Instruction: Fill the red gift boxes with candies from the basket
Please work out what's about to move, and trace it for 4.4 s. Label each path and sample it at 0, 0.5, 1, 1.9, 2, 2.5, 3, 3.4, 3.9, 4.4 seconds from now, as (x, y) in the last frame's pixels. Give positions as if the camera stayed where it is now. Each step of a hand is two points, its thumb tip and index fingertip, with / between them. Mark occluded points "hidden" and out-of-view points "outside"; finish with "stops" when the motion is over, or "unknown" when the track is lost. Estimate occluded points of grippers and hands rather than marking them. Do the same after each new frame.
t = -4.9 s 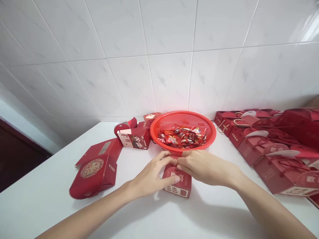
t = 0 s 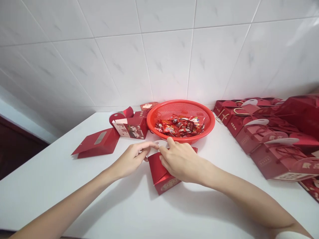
red gift box with rounded flaps and gold emblem: (164, 173) (158, 167) (158, 171) (168, 170) (169, 170) (172, 165) (173, 164) stops
left hand: (153, 148)/(158, 151) (164, 159)/(163, 154) (144, 161)/(157, 148) (151, 170)/(160, 145) (153, 170)/(160, 146) (158, 167)/(161, 145) (154, 160)/(160, 148) (167, 133)/(170, 132) (178, 139)/(180, 133) (176, 134)/(175, 132)
right hand: (162, 155)/(161, 152) (159, 155)/(161, 156) (163, 160)/(169, 158) (178, 149)/(184, 157) (171, 153)/(183, 157) (185, 177)/(180, 153) (194, 124)/(194, 121) (192, 138)/(185, 133) (190, 114)/(188, 114) (184, 115)/(187, 117)

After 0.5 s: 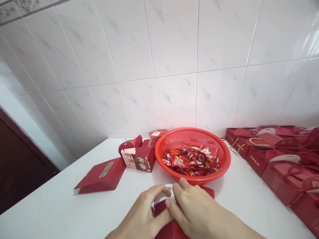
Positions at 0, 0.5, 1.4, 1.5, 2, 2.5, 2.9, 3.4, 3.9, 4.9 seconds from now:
red gift box with rounded flaps and gold emblem: (168, 220) (169, 229) (182, 227) (183, 227) (187, 219) (188, 219) stops
left hand: (176, 210)/(175, 199) (152, 210)/(168, 189) (159, 224)/(171, 185) (162, 225)/(171, 186) (169, 220)/(172, 184) (165, 210)/(172, 190) (179, 171)/(183, 169) (192, 176)/(193, 166) (188, 168)/(187, 165) (191, 150)/(193, 151)
right hand: (170, 201)/(172, 203) (175, 212)/(182, 208) (192, 195)/(201, 207) (185, 200)/(200, 207) outside/(196, 199) (210, 161)/(209, 155) (209, 176)/(199, 168) (203, 145)/(201, 144) (196, 146)/(199, 147) (201, 149)/(201, 154)

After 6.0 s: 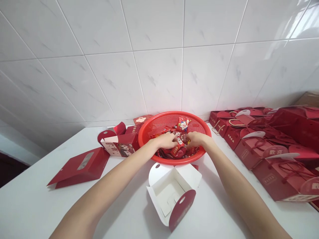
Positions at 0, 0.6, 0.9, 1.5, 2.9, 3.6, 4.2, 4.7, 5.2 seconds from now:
left hand: (175, 145)/(174, 148) (174, 143)/(180, 144) (174, 144)/(179, 145) (177, 138)/(180, 142) (175, 135)/(179, 131) (176, 158)/(181, 147) (173, 140)/(179, 140) (179, 130)/(179, 128) (187, 142)/(177, 144)
right hand: (187, 150)/(186, 144) (191, 154)/(185, 146) (187, 145)/(181, 140) (181, 131)/(181, 129) (185, 128)/(184, 129) (194, 154)/(186, 148) (186, 144)/(184, 146) (180, 130)/(183, 131) (180, 129)/(185, 127)

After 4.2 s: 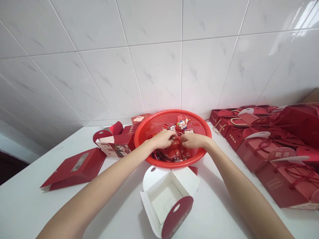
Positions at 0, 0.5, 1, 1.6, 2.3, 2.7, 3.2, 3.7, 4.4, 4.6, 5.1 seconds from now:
bunch of candies with red polka-dot packet: (183, 141) (184, 136) (187, 136) (187, 136) (190, 135) (189, 134) (189, 136) stops
left hand: (172, 140)/(178, 140) (177, 130)/(178, 128) (186, 143)/(176, 144) (175, 144)/(179, 141) (176, 132)/(178, 119) (171, 128)/(178, 124) (167, 154)/(173, 147) (165, 127)/(170, 117) (170, 143)/(166, 143) (171, 141)/(162, 145) (167, 157)/(169, 152)
right hand: (185, 144)/(183, 147) (178, 130)/(182, 131) (179, 130)/(184, 127) (183, 125)/(183, 125) (184, 123)/(185, 123) (182, 122)/(183, 125) (182, 126)/(184, 126) (182, 127)/(182, 126) (181, 125)/(183, 127) stops

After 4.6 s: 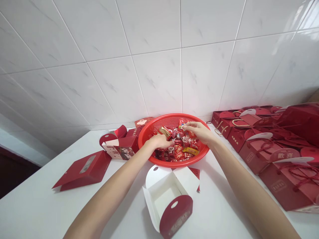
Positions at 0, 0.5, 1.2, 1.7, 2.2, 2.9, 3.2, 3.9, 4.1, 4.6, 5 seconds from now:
left hand: (173, 144)/(165, 147) (169, 159)/(171, 154) (177, 136)/(180, 131) (177, 127)/(177, 124) (176, 128)/(178, 127) (172, 152)/(176, 149) (172, 129)/(176, 127) (177, 145)/(177, 144) (169, 165)/(177, 156) (173, 164)/(173, 157) (178, 165)/(174, 162)
right hand: (181, 127)/(183, 129) (180, 128)/(183, 130) (182, 129)/(182, 129) (181, 123)/(184, 127) (185, 117)/(182, 124) (180, 133)/(180, 131) (178, 129)/(181, 131) (182, 133)/(184, 130) stops

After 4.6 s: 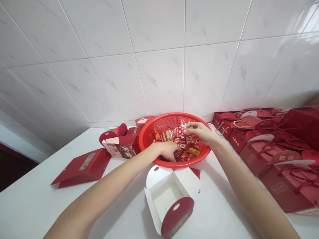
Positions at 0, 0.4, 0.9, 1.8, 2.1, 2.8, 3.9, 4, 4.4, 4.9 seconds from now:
bunch of candies with red polka-dot packet: (185, 135) (185, 134) (186, 131) (187, 127) (185, 128) (186, 128) stops
left hand: (174, 164)/(174, 157) (178, 165)/(175, 162) (179, 162)/(173, 154) (183, 132)/(178, 132) (181, 124)/(180, 128) (182, 131)/(180, 124) (174, 119)/(176, 119) (173, 118)/(176, 118) (176, 120)/(177, 122) (174, 122)/(181, 121)
right hand: (184, 133)/(186, 130) (184, 132)/(186, 130) (184, 129)/(187, 126) (185, 123)/(189, 125) (183, 129)/(184, 127) (184, 124)/(185, 125) (187, 135)/(185, 125) stops

